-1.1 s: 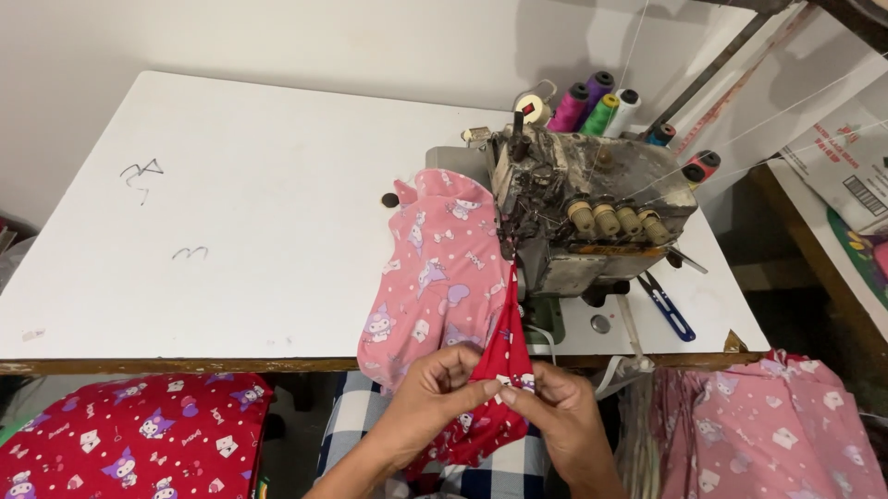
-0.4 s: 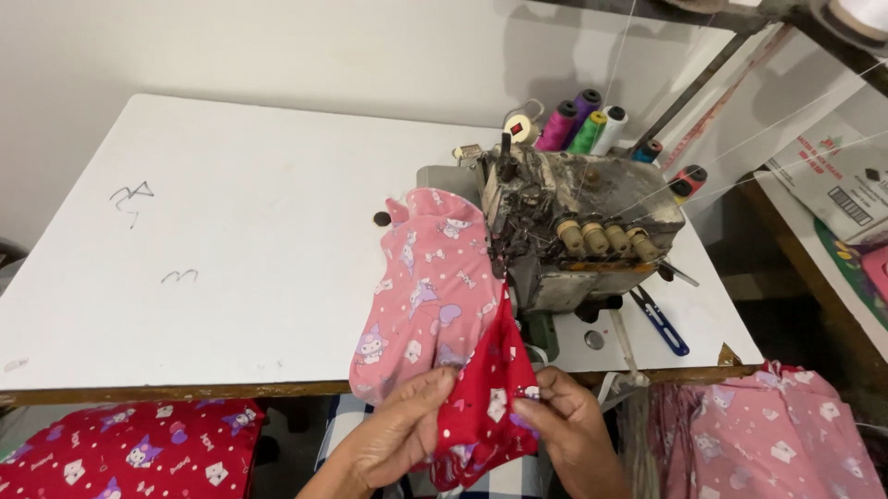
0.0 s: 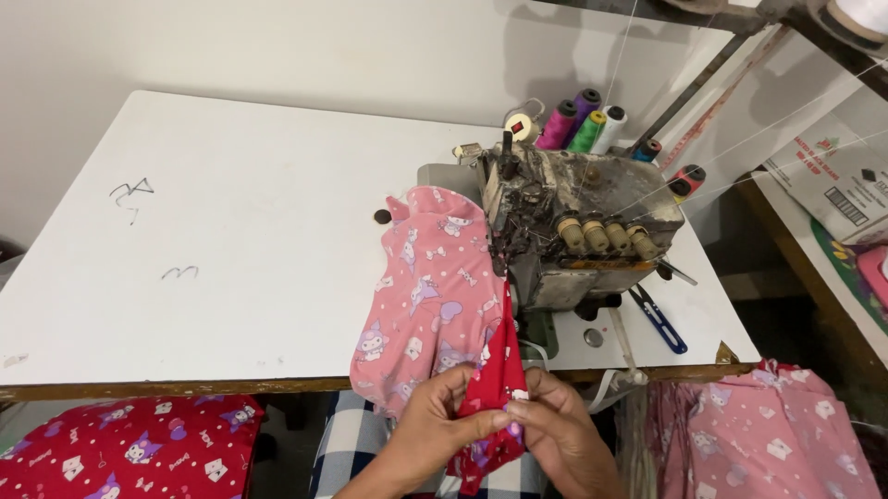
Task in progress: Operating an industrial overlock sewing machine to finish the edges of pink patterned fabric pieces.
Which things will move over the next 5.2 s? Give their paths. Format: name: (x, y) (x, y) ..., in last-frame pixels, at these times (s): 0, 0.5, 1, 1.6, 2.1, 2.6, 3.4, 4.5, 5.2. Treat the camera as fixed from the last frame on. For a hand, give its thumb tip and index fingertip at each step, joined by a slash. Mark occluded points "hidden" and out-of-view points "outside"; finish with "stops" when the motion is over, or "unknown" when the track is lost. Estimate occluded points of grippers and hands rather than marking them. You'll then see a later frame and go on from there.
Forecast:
pink and red patterned fabric garment: (443, 327) (442, 330) (441, 331) (443, 330) (444, 329) (441, 328) (438, 326) (443, 320) (438, 308)
left hand: (510, 418)/(506, 393) (499, 412)/(502, 403) (495, 396)/(487, 391) (505, 408)/(497, 387) (490, 387)/(482, 383) (504, 405)/(509, 381) (401, 405)/(365, 403) (411, 382)/(409, 369) (406, 354)/(415, 320)
right hand: (511, 404)/(516, 397) (520, 400)/(543, 399) (515, 389)/(522, 384) (515, 387)/(523, 384) (514, 390)/(516, 382) (523, 392)/(517, 373) (530, 366)/(535, 372) (537, 353)/(543, 352) (540, 350)/(543, 353)

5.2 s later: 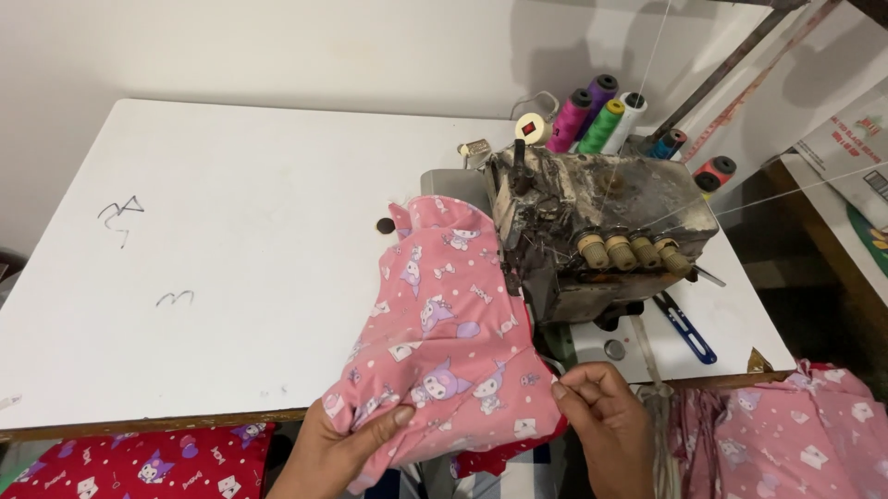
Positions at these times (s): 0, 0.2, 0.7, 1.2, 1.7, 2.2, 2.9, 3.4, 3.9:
pink and red patterned fabric garment: (445, 347) (444, 339) (434, 311) (431, 295) (429, 286) (438, 307) (441, 327) (442, 331) (439, 334)
left hand: (410, 412)/(421, 365) (398, 390)/(408, 387) (399, 283)/(409, 260) (405, 220)/(404, 199) (431, 179)/(384, 154) (478, 405)/(468, 385) (489, 481)/(485, 459) outside/(523, 481) outside/(530, 485)
right hand: (559, 386)/(563, 389) (553, 374)/(560, 376) (544, 353)/(551, 354) (531, 342)/(535, 342) (519, 332)/(525, 331) (496, 403)/(498, 391) (501, 456)/(497, 447) (510, 468)/(504, 441) (538, 458)/(502, 450)

